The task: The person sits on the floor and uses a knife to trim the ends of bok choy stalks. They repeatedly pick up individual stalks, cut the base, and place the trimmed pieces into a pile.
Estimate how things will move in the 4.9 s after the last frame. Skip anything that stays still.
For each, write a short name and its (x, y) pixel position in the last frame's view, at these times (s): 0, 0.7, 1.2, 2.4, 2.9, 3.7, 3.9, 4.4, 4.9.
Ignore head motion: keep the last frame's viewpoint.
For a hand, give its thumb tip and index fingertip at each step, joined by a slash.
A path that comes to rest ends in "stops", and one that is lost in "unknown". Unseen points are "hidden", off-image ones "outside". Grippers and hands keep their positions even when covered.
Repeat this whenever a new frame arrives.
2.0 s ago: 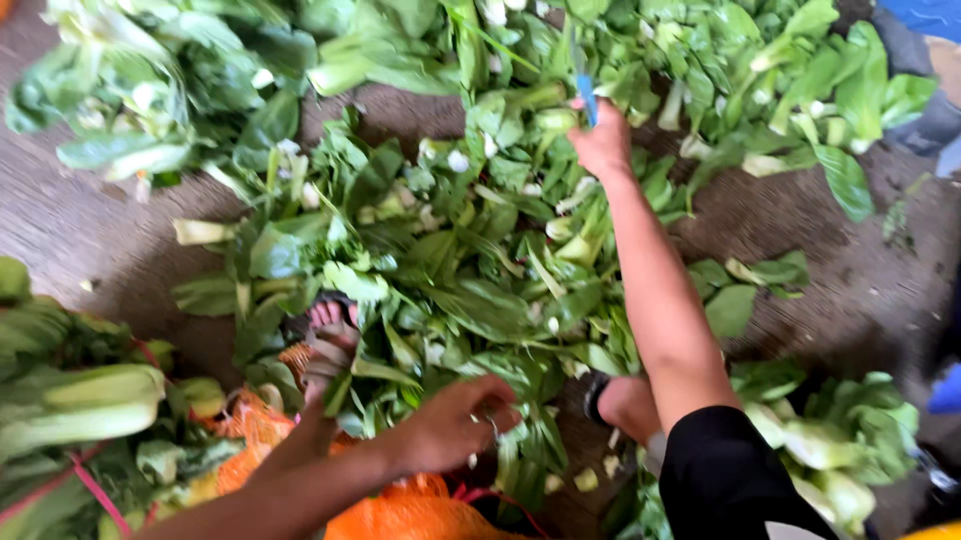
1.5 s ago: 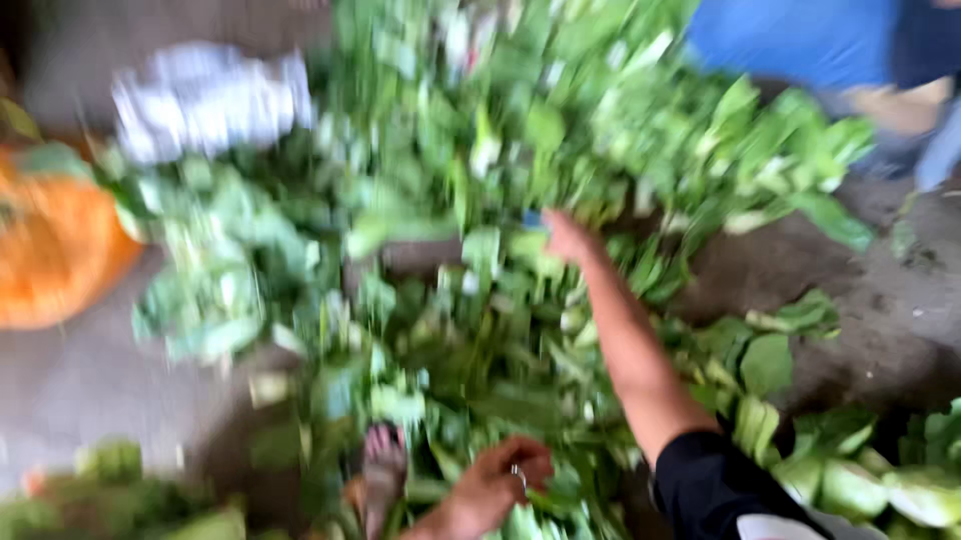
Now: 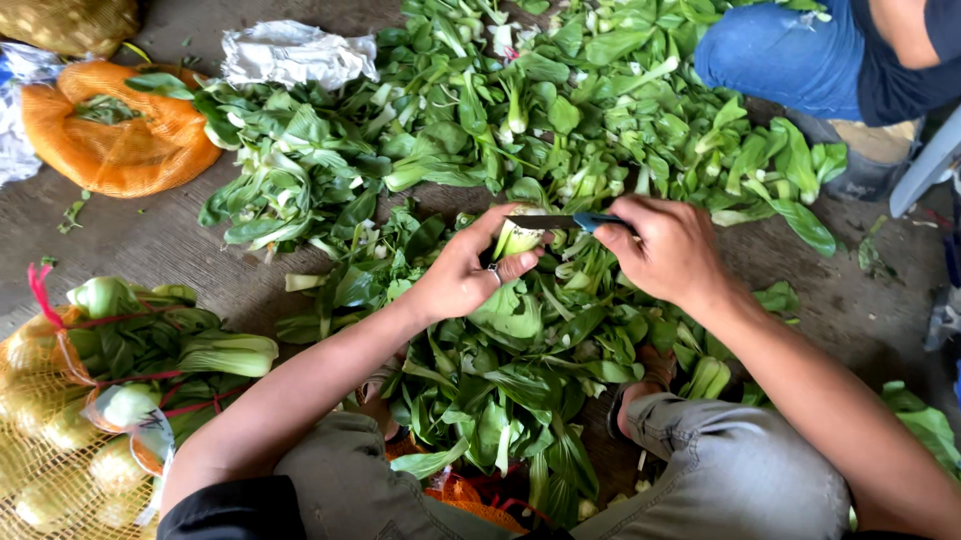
blue-handled utility knife: (578, 222) (559, 228) (612, 176) (573, 232) (566, 191) (556, 188) (542, 213) (599, 202) (616, 213)
bok choy stalk: (512, 270) (520, 247) (522, 251) (531, 246) (531, 259) (465, 249) (509, 282) (551, 281) (547, 270)
left hand: (536, 261)/(542, 220) (541, 252)/(526, 215) (538, 273)/(540, 208) (509, 264)/(511, 245) (526, 274)/(528, 231) (489, 253)/(492, 228) (523, 300)/(523, 277) (545, 304)/(532, 261) (531, 295)/(529, 272)
right hand: (593, 232)/(614, 230) (571, 242)/(615, 221) (624, 194)/(612, 220) (543, 266)/(547, 220) (543, 252)/(545, 214) (551, 243)/(550, 220) (541, 271)/(548, 242) (578, 256)/(578, 241) (587, 263)/(582, 246)

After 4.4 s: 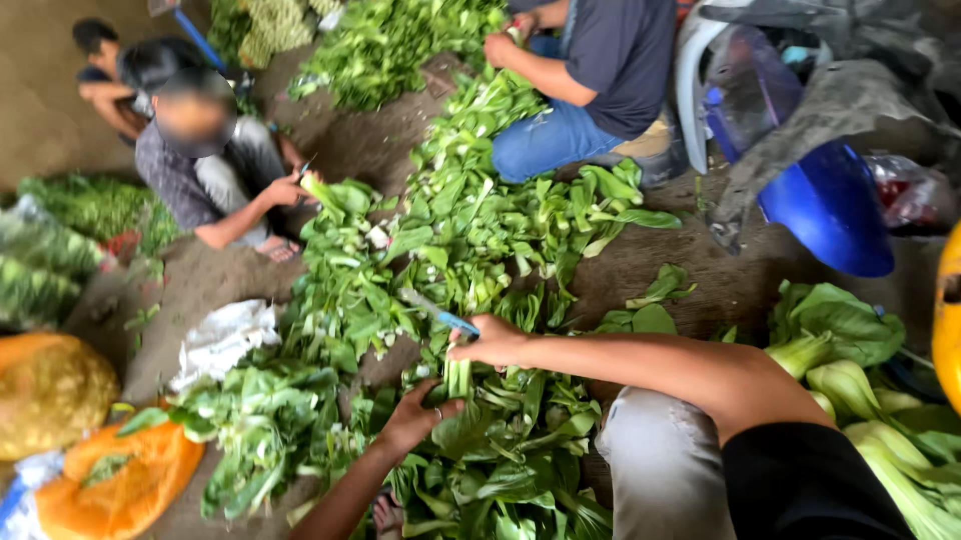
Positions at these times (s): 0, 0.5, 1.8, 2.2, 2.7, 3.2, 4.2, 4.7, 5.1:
blue-handled utility knife: (446, 316) (460, 316) (478, 284) (544, 448) (541, 364) (518, 359) (487, 308) (467, 267) (475, 310)
bok choy stalk: (458, 387) (447, 381) (456, 330) (555, 501) (540, 430) (519, 413) (487, 358) (450, 291) (477, 342)
left hand: (461, 406)/(445, 381) (447, 406)/(442, 390) (492, 452)/(478, 421) (504, 516)/(494, 494) (469, 440)/(466, 421) (299, 348)/(283, 341) (310, 375)/(295, 376) (307, 403)/(291, 406) (299, 412)/(280, 404)
right hand: (453, 359)/(454, 348) (460, 360)/(459, 349) (484, 327)/(480, 306) (565, 478)/(560, 463) (557, 393)/(564, 385) (533, 377)/(520, 369) (502, 340)/(497, 328) (480, 298)/(473, 278) (490, 330)/(486, 311)

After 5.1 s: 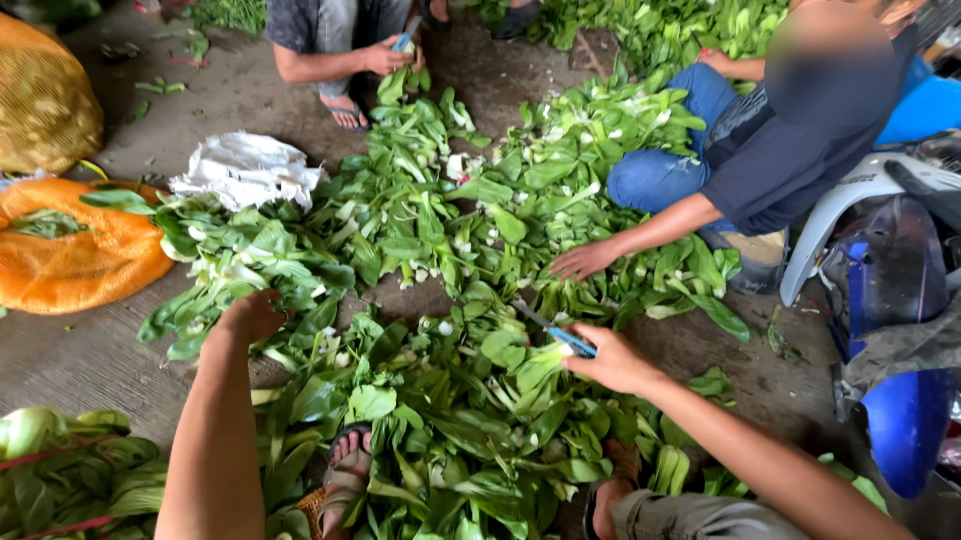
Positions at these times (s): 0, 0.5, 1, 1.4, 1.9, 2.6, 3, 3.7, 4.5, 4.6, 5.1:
blue-handled utility knife: (556, 332) (564, 300) (612, 273) (626, 278) (596, 317) (619, 307) (596, 335) (640, 347) (556, 335) (536, 327) (477, 385)
bok choy stalk: (538, 364) (524, 334) (540, 304) (547, 315) (544, 352) (551, 315) (563, 386) (600, 379) (525, 359) (512, 355) (494, 424)
pile of loose bok choy leaves: (473, 435) (473, 435) (473, 435) (473, 435) (473, 435) (473, 435) (473, 435) (479, 448) (450, 433) (452, 431) (438, 412)
left hand: (303, 315)/(284, 291) (352, 291)/(331, 274) (371, 289)/(352, 269) (351, 291)/(329, 277) (339, 297)/(309, 282) (326, 329)/(306, 308) (439, 410)/(430, 373) (461, 433)/(441, 388) (375, 418)/(344, 369) (379, 422)/(347, 379) (383, 417)/(353, 379)
right hand: (562, 363)/(562, 339) (572, 331)/(569, 309) (594, 299)/(592, 294) (603, 297)/(591, 304) (584, 353)/(581, 338) (605, 330)/(594, 321) (590, 373)/(590, 360) (621, 371)/(634, 353) (539, 346)/(550, 324) (520, 344)/(526, 322) (498, 402)/(498, 391)

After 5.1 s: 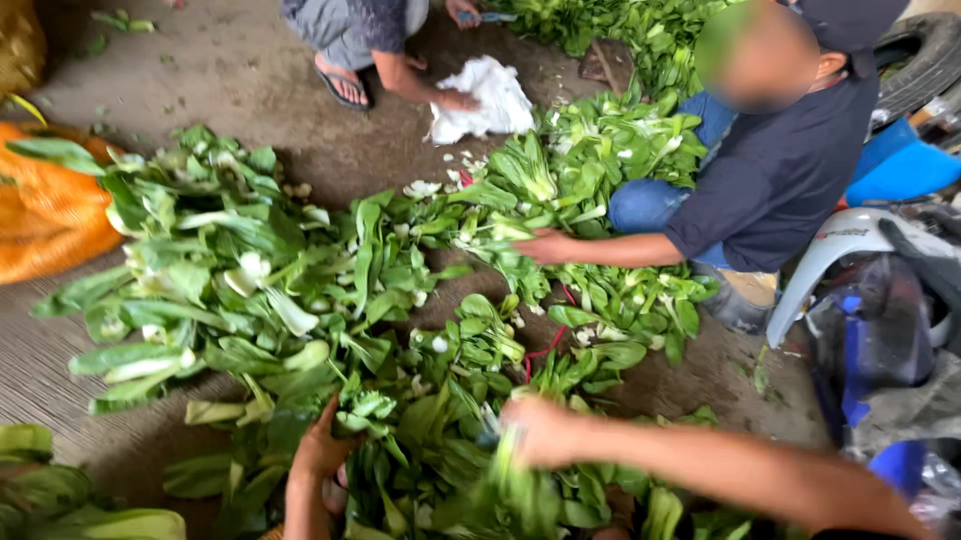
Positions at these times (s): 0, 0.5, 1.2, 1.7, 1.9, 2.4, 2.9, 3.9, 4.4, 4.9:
blue-handled utility knife: (493, 424) (586, 405) (772, 412) (759, 426) (755, 432) (740, 448) (754, 452) (815, 483) (829, 464) (846, 443)
pile of loose bok choy leaves: (435, 442) (449, 476) (447, 484) (438, 463) (441, 462) (434, 500) (398, 395) (430, 435) (437, 436) (473, 413)
left hand: (366, 437)/(335, 390) (367, 434)/(320, 389) (320, 375)/(298, 367) (458, 439)/(450, 421) (491, 444)/(484, 424) outside (342, 463)/(344, 421) (489, 519)/(494, 492) outside (461, 499)/(481, 468)
right hand: (517, 448)/(516, 432) (601, 430)/(590, 387) outside/(564, 530) outside/(571, 532) outside/(571, 530) (738, 477)/(744, 447) (747, 489)/(757, 436) (780, 476)/(790, 473) unknown

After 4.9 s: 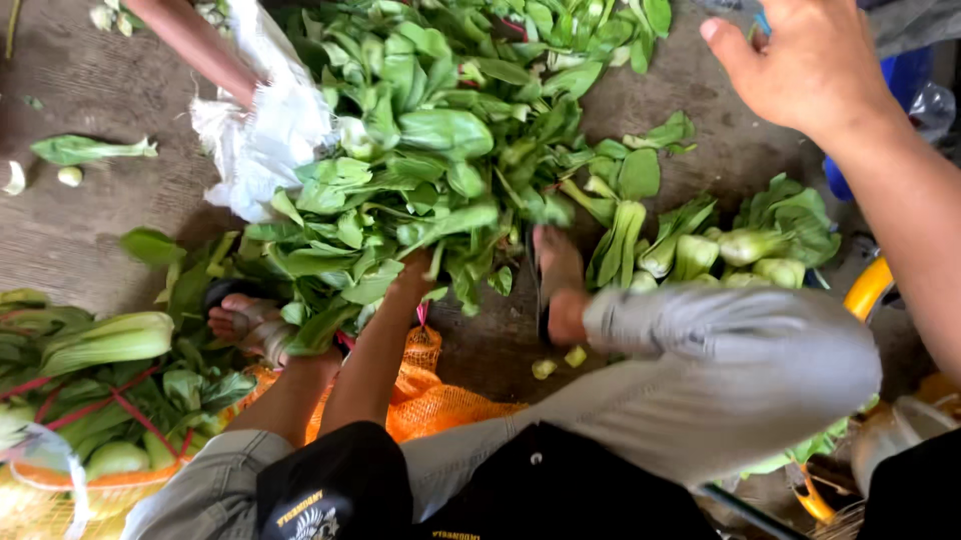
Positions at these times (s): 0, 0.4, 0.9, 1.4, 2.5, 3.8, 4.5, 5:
blue-handled utility knife: (761, 21) (567, 19) (592, 51) (596, 46) (598, 92) (758, 120) (692, 66) hidden
pile of loose bok choy leaves: (413, 172) (409, 162) (401, 156) (420, 158) (424, 178) (439, 104) (462, 142) (406, 94)
left hand: (437, 256)/(450, 227) (487, 235)/(488, 222) (383, 174)/(324, 171) (533, 182)/(513, 156) (427, 197)/(391, 195) (481, 78)/(428, 93) (288, 271)/(244, 319) (347, 87)/(328, 94)
right hand: (706, 41)/outside (590, 90)/(580, 28) (594, 96)/(589, 38) (596, 86)/(596, 27) (605, 128)/(596, 76) (690, 69)/(710, 89) (687, 98)/(720, 116) unknown

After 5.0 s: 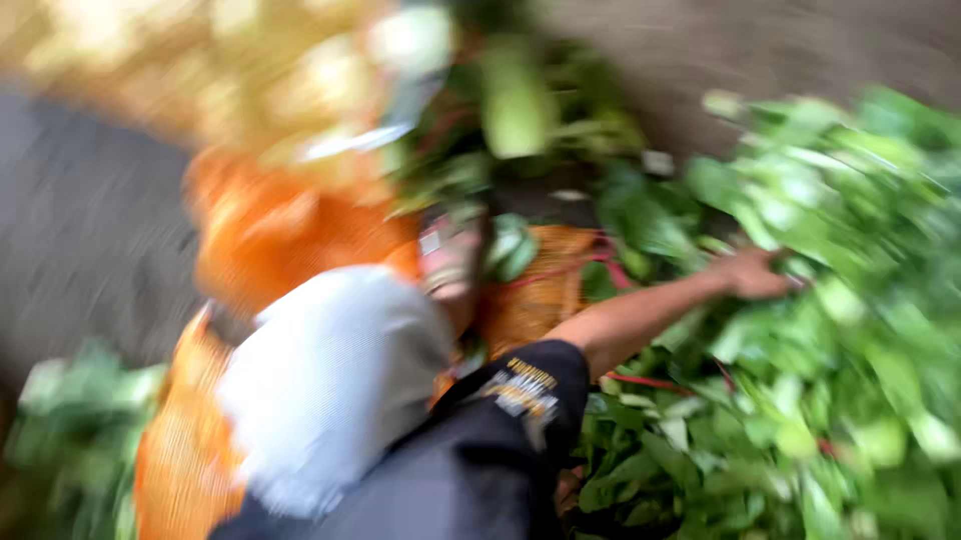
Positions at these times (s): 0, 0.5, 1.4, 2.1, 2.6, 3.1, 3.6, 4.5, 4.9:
pile of loose bok choy leaves: (811, 330) (835, 324) (726, 404) (726, 404) (726, 404) (726, 404) (726, 404) (719, 355) (730, 350)
empty orange mesh sack with red string: (533, 285) (533, 285) (513, 393) (870, 448) (808, 373) outside outside stops
left hand: (830, 286)/(810, 240) (775, 195)/(757, 128) (569, 340)/(549, 317) (930, 464)/(954, 384) (711, 334)/(731, 278) outside (726, 342)/(746, 317) (638, 342)/(635, 335) (632, 274)/(617, 266)

